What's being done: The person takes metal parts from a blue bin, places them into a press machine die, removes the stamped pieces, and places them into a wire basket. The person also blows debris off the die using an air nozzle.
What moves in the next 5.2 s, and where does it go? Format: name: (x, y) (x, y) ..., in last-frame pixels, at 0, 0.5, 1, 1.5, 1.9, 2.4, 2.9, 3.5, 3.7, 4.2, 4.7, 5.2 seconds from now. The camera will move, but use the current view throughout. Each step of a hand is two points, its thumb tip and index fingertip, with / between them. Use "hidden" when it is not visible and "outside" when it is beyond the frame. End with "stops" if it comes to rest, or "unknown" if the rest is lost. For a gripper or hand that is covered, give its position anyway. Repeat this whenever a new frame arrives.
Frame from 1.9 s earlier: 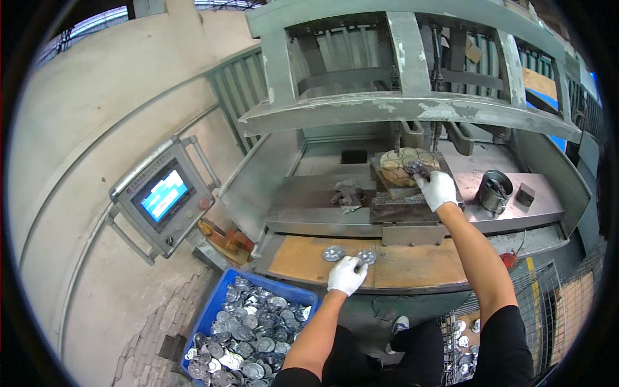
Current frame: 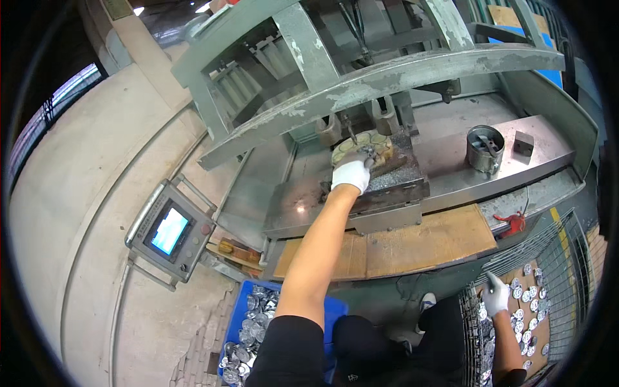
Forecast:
round silver metal part: (367, 155) (354, 161) stops
round silver metal part: (330, 249) (330, 249) (328, 248) (343, 246) stops
left hand: (371, 159)/(365, 159) (326, 203)/(320, 194) (332, 249)/(322, 248) (346, 255)/(340, 251) (341, 249)/(333, 250) stops
right hand: (489, 288)/(491, 280) (448, 231)/(445, 226) (447, 224)/(445, 220) (447, 225)/(446, 221) (447, 224)/(445, 221) (451, 223)/(449, 220) (454, 221)/(452, 217) (452, 227)/(450, 223) stops

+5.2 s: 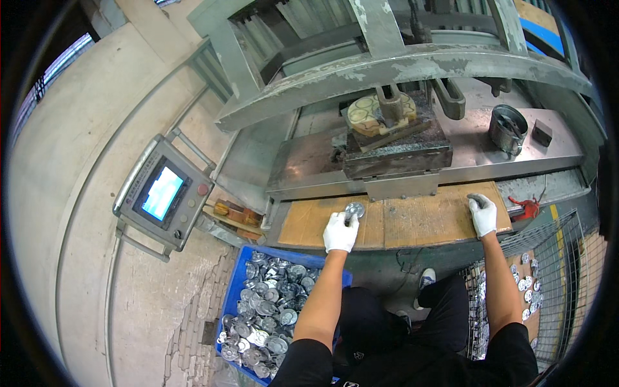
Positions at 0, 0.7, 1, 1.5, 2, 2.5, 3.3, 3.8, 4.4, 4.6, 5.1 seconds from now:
right hand: (471, 201)/(469, 197) (471, 202)/(469, 197) (471, 202)/(469, 197) (471, 201)/(469, 197) (470, 202)/(468, 198) (470, 202)/(467, 198) (470, 202)/(468, 198) (470, 202)/(468, 198) (470, 201)/(468, 197) (471, 200)/(468, 195) (419, 135)/(419, 127)

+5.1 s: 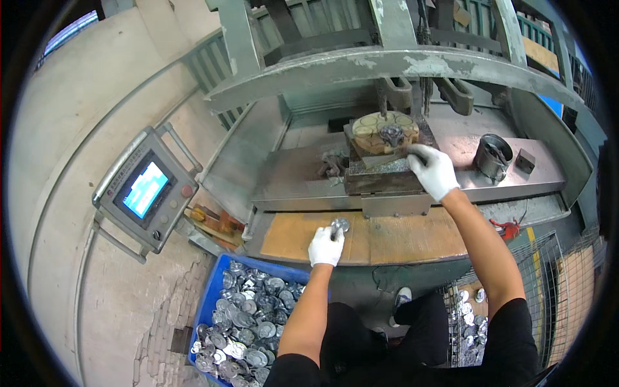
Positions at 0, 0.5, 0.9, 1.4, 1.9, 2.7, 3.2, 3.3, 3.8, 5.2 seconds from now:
round silver metal part: (391, 134) (391, 132) (472, 225) hidden hidden hidden hidden hidden hidden hidden
round silver metal part: (339, 226) (341, 226) (336, 227) (365, 207) (387, 138) stops
left hand: (340, 231)/(332, 234) (342, 231)/(334, 234) (337, 232)/(330, 234) (357, 222)/(352, 220) (392, 143)/(383, 142) (380, 153)/(371, 143) (258, 257)/(251, 252) (247, 282)/(239, 279) (246, 332)/(227, 328) (240, 288)/(242, 268)
right hand: (413, 157)/(412, 150) (391, 133)/(397, 129) (484, 233)/(486, 233) (474, 355)/(479, 353) (479, 294)/(485, 280) (455, 225)/(458, 213) (457, 224)/(457, 214) (460, 223)/(461, 213) (464, 218)/(464, 208) (470, 222)/(470, 212)

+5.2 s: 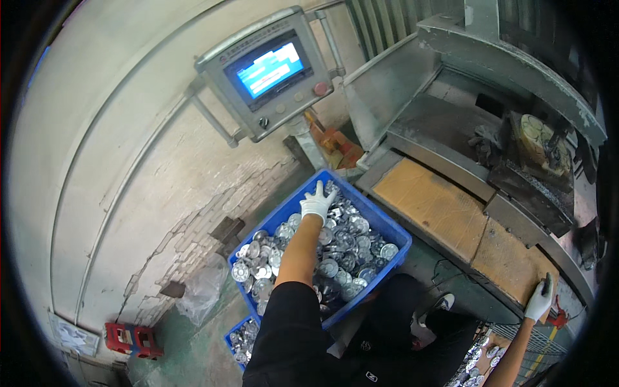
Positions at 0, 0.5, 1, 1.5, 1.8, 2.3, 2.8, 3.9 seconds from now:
round silver metal part: hidden hidden hidden hidden hidden hidden (299, 206) (446, 206)
round silver metal part: hidden hidden hidden hidden hidden hidden (297, 207) (438, 203)
left hand: (322, 210)/(335, 191) (320, 208)/(337, 191) (323, 197)/(326, 190) (314, 205)/(319, 197) (313, 214)/(317, 197) (310, 211)/(315, 198) (303, 212)/(305, 205) (438, 204)/(440, 187)

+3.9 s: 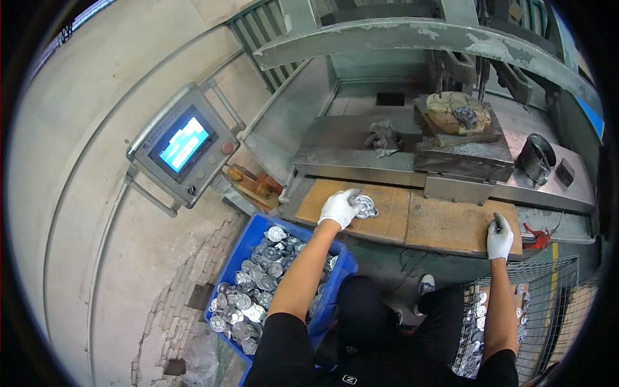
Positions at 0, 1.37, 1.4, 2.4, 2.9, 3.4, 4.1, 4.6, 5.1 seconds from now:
round silver metal part: (364, 205) (386, 213) (386, 214) (383, 212) (383, 212) (383, 212) (383, 212) (383, 212) (378, 212)
round silver metal part: (360, 205) (373, 210) (372, 210) (342, 203) hidden hidden hidden (346, 205) (346, 205)
left hand: (359, 206)/(356, 192) (368, 212)/(378, 211) (365, 211)/(375, 212) (339, 207)/(348, 204) (359, 204)/(367, 204) (415, 262)/(443, 224) (401, 276)/(418, 252) (389, 264)/(399, 249) (386, 222)/(378, 218)
right hand: (496, 223)/(496, 215) (491, 224)/(492, 215) (491, 223)/(492, 215) (493, 222)/(494, 215) (493, 223)/(494, 216) (494, 223)/(495, 216) (495, 223)/(496, 215) (497, 222)/(498, 215) (463, 154)/(465, 144)

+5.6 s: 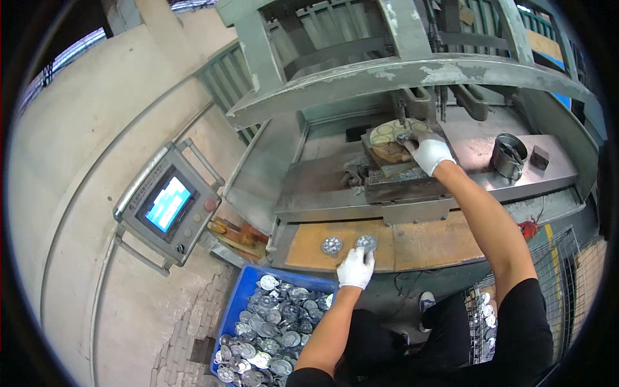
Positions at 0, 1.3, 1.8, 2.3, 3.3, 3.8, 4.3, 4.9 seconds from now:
round silver metal part: (366, 244) (407, 141) stops
round silver metal part: hidden hidden hidden hidden (260, 377) (263, 371) (266, 365) (266, 367)
left hand: (370, 253)/(362, 254) (409, 144)/(397, 145) (408, 151)/(399, 145) (280, 259)/(276, 253) (273, 377)/(253, 373) (285, 369)/(262, 368) (280, 365)/(261, 361) (280, 374)/(267, 360)
right hand: (406, 140)/(413, 136) (505, 316)/(508, 307) (484, 232)/(484, 222) (475, 228)/(475, 218) (483, 219)/(482, 210) (483, 217)/(483, 209) (484, 217)/(483, 208) (480, 225)/(479, 217)

